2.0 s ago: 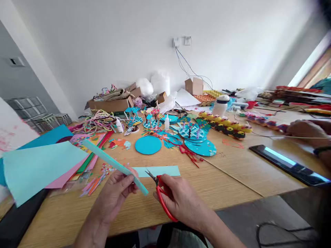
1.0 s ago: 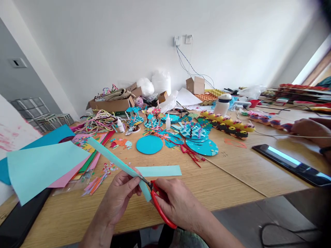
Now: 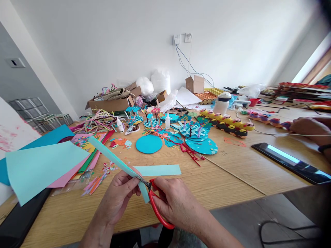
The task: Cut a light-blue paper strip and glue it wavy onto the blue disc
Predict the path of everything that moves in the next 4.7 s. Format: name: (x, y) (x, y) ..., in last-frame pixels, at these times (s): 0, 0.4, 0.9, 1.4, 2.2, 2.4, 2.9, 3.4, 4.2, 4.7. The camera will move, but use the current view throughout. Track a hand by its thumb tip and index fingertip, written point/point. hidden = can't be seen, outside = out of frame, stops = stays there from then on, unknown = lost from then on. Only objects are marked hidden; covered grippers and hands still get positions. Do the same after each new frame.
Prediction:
red-handled scissors: (153, 192) (153, 191) (155, 191) (153, 190) (154, 191) (154, 191) (153, 192) (152, 192) (156, 190) (158, 177)
light-blue paper strip: (122, 165) (123, 165) (126, 165) (127, 167) (129, 168) (129, 170) (130, 173) (130, 174) (130, 174) (125, 168)
left hand: (142, 179)/(141, 178) (142, 179)/(141, 178) (138, 175)/(139, 174) (140, 177)/(141, 174) (142, 177)/(142, 176) (137, 174)/(139, 174) (142, 178)/(142, 178) (141, 178)/(141, 178) (140, 178)/(140, 178) (144, 176)/(142, 176)
right hand: (154, 195)/(158, 198) (155, 194)/(158, 199) (154, 191)/(157, 197) (153, 191)/(156, 196) (154, 192)/(159, 197) (154, 192)/(159, 197) (154, 193)/(158, 197) (153, 194)/(156, 195) (154, 189)/(158, 196) (145, 190)/(154, 177)

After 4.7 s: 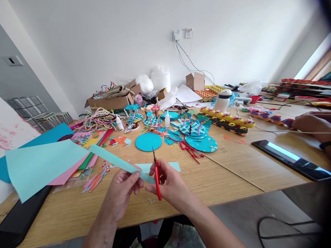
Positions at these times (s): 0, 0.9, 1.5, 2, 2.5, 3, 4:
red-handled scissors: (157, 174) (156, 176) (162, 171) (154, 190) (152, 191) (152, 190) (152, 180)
light-blue paper strip: (124, 165) (128, 167) (126, 170) (129, 173) (128, 174) (128, 173) (133, 177)
left hand: (143, 173)/(142, 173) (140, 168)/(139, 170) (137, 174)/(136, 176) (140, 175)/(138, 176) (138, 176)/(138, 176) (137, 176)/(136, 176) (140, 172)/(138, 175)
right hand: (144, 187)/(153, 174) (147, 185)/(151, 177) (153, 171)/(157, 173) (152, 190)/(160, 198) (153, 194)/(159, 198) (153, 193)/(159, 199) (147, 193)/(149, 185)

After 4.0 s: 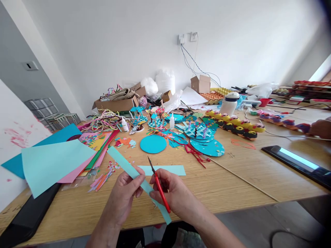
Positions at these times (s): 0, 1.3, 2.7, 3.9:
red-handled scissors: (158, 183) (164, 187) (167, 156) (153, 175)
light-blue paper strip: (139, 179) (146, 192) (154, 156) (122, 157)
left hand: (146, 174)/(144, 177) (129, 164)/(125, 169) (140, 173)/(143, 176) (136, 165)/(136, 171)
right hand: (153, 196)/(155, 188) (162, 206)/(159, 194) (152, 158)/(160, 155) (138, 186)/(149, 176)

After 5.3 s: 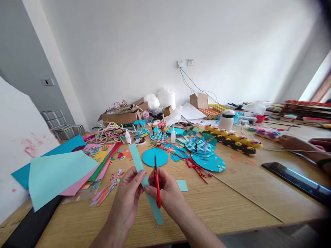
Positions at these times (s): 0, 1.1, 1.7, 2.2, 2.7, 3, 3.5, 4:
red-handled scissors: (157, 180) (162, 183) (166, 200) (163, 206) (162, 207) (162, 205) (162, 205) (160, 207)
light-blue paper strip: (145, 183) (160, 201) (155, 203) (154, 205) (153, 207) (153, 207) (153, 207) (153, 211)
left hand: (146, 172)/(146, 172) (153, 184)/(150, 190) (147, 185)/(147, 185) (149, 185)/(149, 188) (149, 186)/(149, 189) (148, 187)/(146, 189) (145, 183)/(145, 184) (147, 187)/(147, 189)
right hand: (143, 189)/(152, 182) (150, 199)/(156, 188) (158, 197)/(168, 212) (158, 204)/(169, 222) (160, 206)/(170, 221) (162, 208)/(172, 218) (162, 207)/(171, 217) (162, 208)/(167, 217)

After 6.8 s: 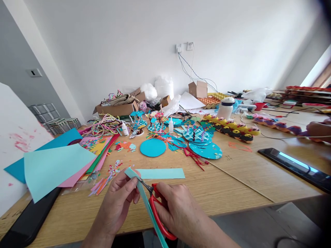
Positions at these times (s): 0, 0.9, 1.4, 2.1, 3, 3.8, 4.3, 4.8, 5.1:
red-handled scissors: (154, 197) (152, 196) (153, 196) (153, 195) (152, 196) (154, 195) (155, 191) (158, 187) (159, 187)
light-blue paper strip: (148, 206) (146, 209) (147, 209) (149, 211) (148, 213) (151, 212) (157, 212) stops
left hand: (139, 177)/(140, 176) (140, 177)/(139, 175) (141, 178)/(141, 176) (143, 181)/(142, 178) (145, 184)/(145, 182) (140, 181)/(141, 181) (141, 177)/(140, 182) (141, 180)/(138, 183) (138, 182)/(135, 182)
right hand: (155, 198)/(158, 203) (153, 197)/(156, 201) (153, 198)/(157, 203) (153, 196)/(156, 200) (153, 197)/(157, 200) (153, 195)/(160, 204) (150, 206)/(151, 200) (149, 191)/(155, 196) (154, 186)/(160, 195)

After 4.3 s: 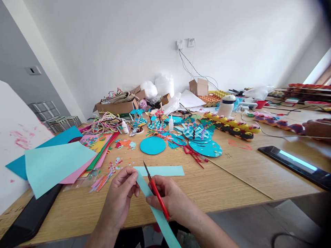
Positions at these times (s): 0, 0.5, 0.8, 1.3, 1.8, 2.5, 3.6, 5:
light-blue paper strip: (156, 209) (160, 209) (159, 208) (158, 210) (152, 214) (151, 211) (151, 212) (139, 175)
left hand: (140, 174)/(139, 179) (140, 178)/(138, 180) (137, 179)/(135, 179) (141, 175)/(137, 176) (144, 180)/(142, 183) (141, 180)/(141, 181) (143, 182)/(143, 185) (147, 180)/(146, 183)
right hand: (149, 203)/(151, 197) (149, 188)/(154, 193) (154, 183)/(160, 192) (153, 189)/(157, 198) (155, 194)/(160, 198) (158, 194)/(164, 200) (156, 192)/(161, 196) (153, 195)/(155, 193)

